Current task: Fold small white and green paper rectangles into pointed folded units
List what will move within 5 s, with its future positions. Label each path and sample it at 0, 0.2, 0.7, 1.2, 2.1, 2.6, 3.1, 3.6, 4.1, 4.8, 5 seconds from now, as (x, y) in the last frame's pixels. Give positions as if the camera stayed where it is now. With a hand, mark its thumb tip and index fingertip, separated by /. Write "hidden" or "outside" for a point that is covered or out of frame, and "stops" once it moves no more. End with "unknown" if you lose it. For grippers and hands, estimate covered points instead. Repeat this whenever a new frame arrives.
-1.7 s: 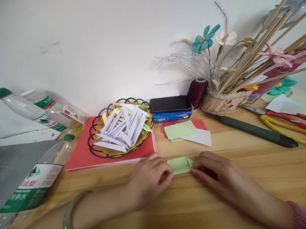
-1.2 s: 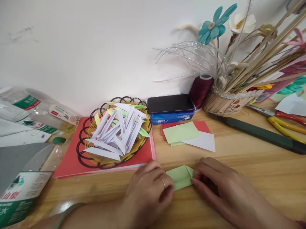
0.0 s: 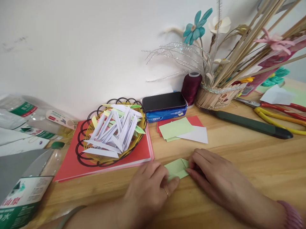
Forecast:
green paper folded into a pointed unit: (176, 169) (175, 170) (178, 172) (177, 172) (188, 197) (183, 185) (179, 180) stops
left hand: (173, 177)/(166, 182) (172, 182)/(175, 181) (169, 186)/(171, 182) (161, 191)/(164, 193) (178, 198)/(179, 184) (179, 201)/(177, 188) (166, 192)/(170, 184) (168, 192)/(170, 189) (166, 185)/(169, 186) (164, 181)/(166, 188) (165, 181)/(167, 187)
right hand: (190, 167)/(194, 173) (191, 165)/(194, 171) (207, 193)/(186, 182) (217, 195)/(194, 178) outside (207, 201)/(190, 184) (196, 188)/(190, 184) (195, 188)/(187, 178) (198, 183)/(191, 179) (197, 176)/(197, 183) (196, 179)/(196, 185)

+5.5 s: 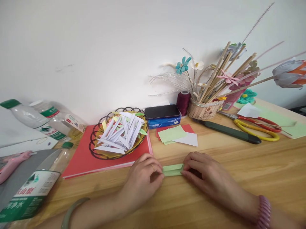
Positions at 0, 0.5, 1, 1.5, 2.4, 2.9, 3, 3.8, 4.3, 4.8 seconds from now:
green paper folded into a pointed unit: (173, 170) (172, 169) (172, 170) (165, 168) (166, 167) (172, 167) (172, 167) (174, 167) (174, 167) (178, 162)
left hand: (163, 172)/(163, 178) (162, 171)/(162, 176) (160, 170)/(160, 174) (160, 169)/(159, 172) (160, 184)/(167, 170) (161, 185)/(167, 170) (162, 185)/(167, 170) (162, 187)/(169, 175) stops
right hand: (184, 169)/(185, 174) (182, 167)/(186, 173) (184, 167)/(186, 175) (177, 192)/(165, 173) (183, 205)/(169, 171) (182, 166)/(181, 169) (182, 165)/(182, 168) (182, 162)/(185, 168) (182, 162)/(183, 167) (174, 214)/(164, 171)

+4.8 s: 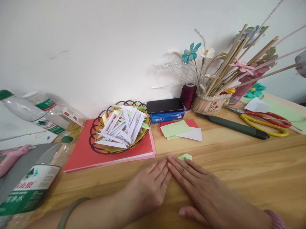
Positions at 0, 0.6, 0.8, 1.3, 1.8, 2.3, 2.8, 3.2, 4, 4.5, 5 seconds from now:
green paper folded into a pointed unit: (183, 158) (177, 164) (178, 163) (175, 163) (173, 161) (172, 161) (176, 159) (172, 160) (170, 159) (182, 154) (171, 159)
left hand: (167, 182)/(171, 170) (167, 178)/(171, 171) (174, 175)/(173, 170) (169, 166)/(169, 171) (165, 161)/(164, 162) (164, 158)/(167, 159) (160, 168)/(164, 164) (155, 170)/(159, 171) (161, 170)/(162, 165) (167, 168)/(170, 157) (165, 163)/(166, 161)
right hand: (178, 209)/(168, 167) (196, 191)/(184, 157) (192, 181)/(182, 157) (185, 164)/(184, 169) (182, 155)/(182, 159) (181, 155)/(181, 158) (191, 152)/(191, 157) (191, 158)/(183, 158) (193, 172)/(180, 162) (205, 165)/(192, 156) (179, 164)/(173, 158)

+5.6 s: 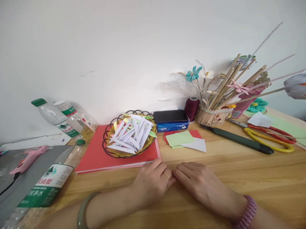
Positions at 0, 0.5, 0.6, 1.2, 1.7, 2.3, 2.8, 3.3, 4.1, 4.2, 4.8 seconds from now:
green paper folded into a pointed unit: (178, 171) (180, 174) (180, 174) (175, 171) (177, 165) (174, 169) (191, 117) (133, 131) stops
green paper rectangle: (180, 138) (180, 138) (180, 138) (180, 138) (180, 138) (180, 138) (180, 138) (180, 138) (184, 129) (187, 129) (181, 182)
white paper rectangle: (197, 144) (197, 144) (197, 144) (197, 144) (197, 144) (197, 144) (197, 144) (197, 144) (185, 137) (189, 142) (189, 142)
left hand: (176, 176)/(168, 179) (175, 175)/(168, 184) (174, 175)/(167, 187) (175, 178)/(177, 187) (175, 170)/(175, 182) (177, 171)/(174, 174) (173, 170)/(172, 179) (173, 171)/(170, 179) (173, 174)/(171, 181) (173, 173)/(170, 181) (174, 183)/(173, 189)
right hand: (177, 178)/(178, 185) (186, 171)/(200, 184) (192, 169)/(205, 182) (178, 170)/(181, 175) (182, 159)/(189, 172) (179, 164)/(185, 176) (207, 123)/(199, 118) (174, 130)/(169, 127) (186, 134)/(192, 141) (190, 129)/(194, 140) (199, 200)/(182, 197)

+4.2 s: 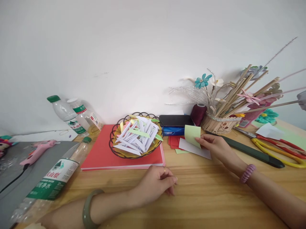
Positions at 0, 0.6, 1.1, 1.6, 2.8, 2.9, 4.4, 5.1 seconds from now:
green paper rectangle: (193, 135) (186, 189) (191, 195) (190, 198) (189, 198) (189, 198) (185, 186) (183, 180)
left hand: (178, 179)/(175, 187) (179, 189)/(178, 195) (186, 202)/(183, 210) (176, 198)/(180, 197) (170, 196)/(173, 200) (171, 196)/(172, 200) (174, 197)/(187, 188) (163, 200)/(174, 184)
right hand: (196, 136)/(200, 146) (206, 209)/(188, 205) (210, 197)/(208, 205) (205, 191)/(208, 202) (205, 188)/(206, 194) (204, 187)/(206, 193) outside/(187, 192) (202, 210)/(187, 178)

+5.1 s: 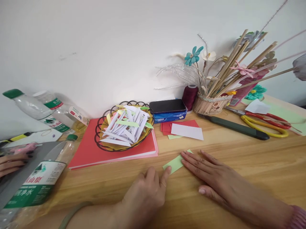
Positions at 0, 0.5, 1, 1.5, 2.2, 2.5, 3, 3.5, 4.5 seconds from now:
green paper rectangle: (176, 163) (186, 151) (182, 160) (180, 160) (184, 156) (180, 160) (179, 159) (179, 159) (176, 162)
left hand: (158, 184)/(168, 168) (165, 182)/(172, 170) (169, 186)/(174, 171) (170, 188)/(173, 172) (176, 181)/(184, 169) (176, 198)/(183, 180) (174, 200)/(181, 181) (172, 182)/(183, 168) (165, 188)/(166, 184)
right hand: (195, 188)/(180, 161) (204, 175)/(192, 150) (199, 184)/(184, 164) (197, 181)/(187, 154) (200, 179)/(190, 157) (204, 170)/(195, 152) (200, 178)/(184, 163) (201, 179)/(183, 165) (189, 154)/(187, 155)

